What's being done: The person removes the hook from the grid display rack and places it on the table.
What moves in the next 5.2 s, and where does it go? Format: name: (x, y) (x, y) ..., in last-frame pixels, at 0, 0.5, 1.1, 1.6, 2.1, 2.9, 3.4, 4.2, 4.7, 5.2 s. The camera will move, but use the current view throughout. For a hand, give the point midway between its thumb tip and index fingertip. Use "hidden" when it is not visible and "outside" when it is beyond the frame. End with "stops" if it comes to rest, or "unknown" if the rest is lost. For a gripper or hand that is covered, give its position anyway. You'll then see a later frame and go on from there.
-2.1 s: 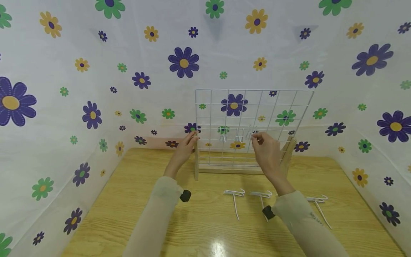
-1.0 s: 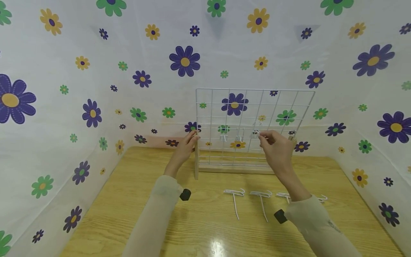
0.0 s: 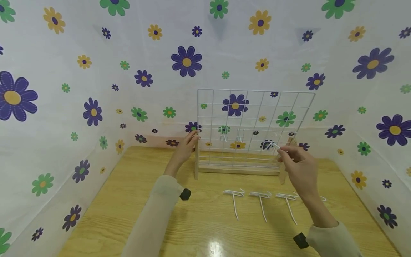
short white wire hook: (273, 144) (291, 153) (304, 169) (312, 179) (314, 192) (309, 208) (308, 211) (310, 216) stops
right hand: (278, 150) (295, 162) (308, 176) (314, 185) (316, 197) (310, 208) (310, 211) (312, 220) stops

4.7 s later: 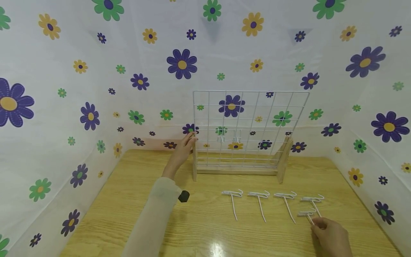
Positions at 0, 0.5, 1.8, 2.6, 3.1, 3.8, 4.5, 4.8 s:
right hand: (310, 219) (310, 221) (299, 196) (275, 170) (260, 161) (247, 150) (237, 143) (235, 140)

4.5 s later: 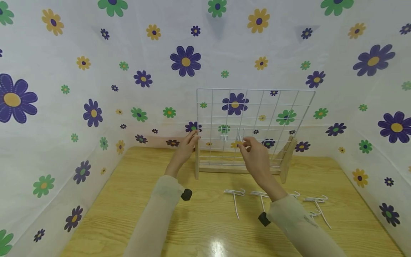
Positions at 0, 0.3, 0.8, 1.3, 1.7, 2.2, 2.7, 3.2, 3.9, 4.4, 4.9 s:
short white wire hook: (240, 137) (239, 137) (238, 135) (238, 132) (240, 130) (244, 134) (255, 141) (274, 146) (288, 157) (295, 168) (297, 178)
right hand: (240, 142) (238, 139) (238, 138) (240, 136) (242, 136) (246, 140) (259, 147) (279, 153) (294, 165) (299, 175) (301, 184)

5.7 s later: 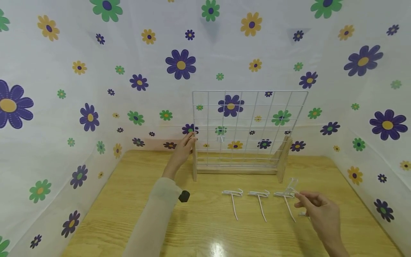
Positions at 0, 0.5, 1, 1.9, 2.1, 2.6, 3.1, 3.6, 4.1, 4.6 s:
short white wire hook: (292, 188) (288, 195) (283, 205) (277, 208) (276, 209) stops
right hand: (296, 193) (292, 200) (287, 205) (282, 211) (283, 214) (279, 219) (278, 220) (278, 222) (279, 218) (276, 203)

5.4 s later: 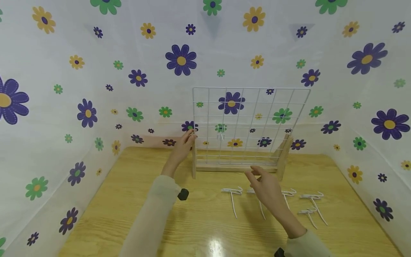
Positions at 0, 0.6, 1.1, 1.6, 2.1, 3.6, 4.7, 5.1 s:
short white wire hook: (220, 135) (220, 135) (220, 135) (220, 135) (222, 131) (237, 126) (260, 137) (267, 147)
right hand: (247, 167) (232, 151) (224, 143) (221, 137) (226, 133) (241, 128) (263, 142) (268, 152)

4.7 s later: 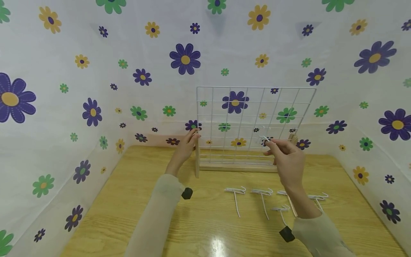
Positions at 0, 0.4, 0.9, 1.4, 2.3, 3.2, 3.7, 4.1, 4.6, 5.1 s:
short white wire hook: (264, 137) (271, 147) (271, 162) (268, 176) (260, 192) (253, 202) (252, 203) stops
right hand: (267, 142) (272, 152) (274, 168) (273, 180) (264, 195) (258, 203) (257, 203) (257, 206) (255, 213) (253, 216)

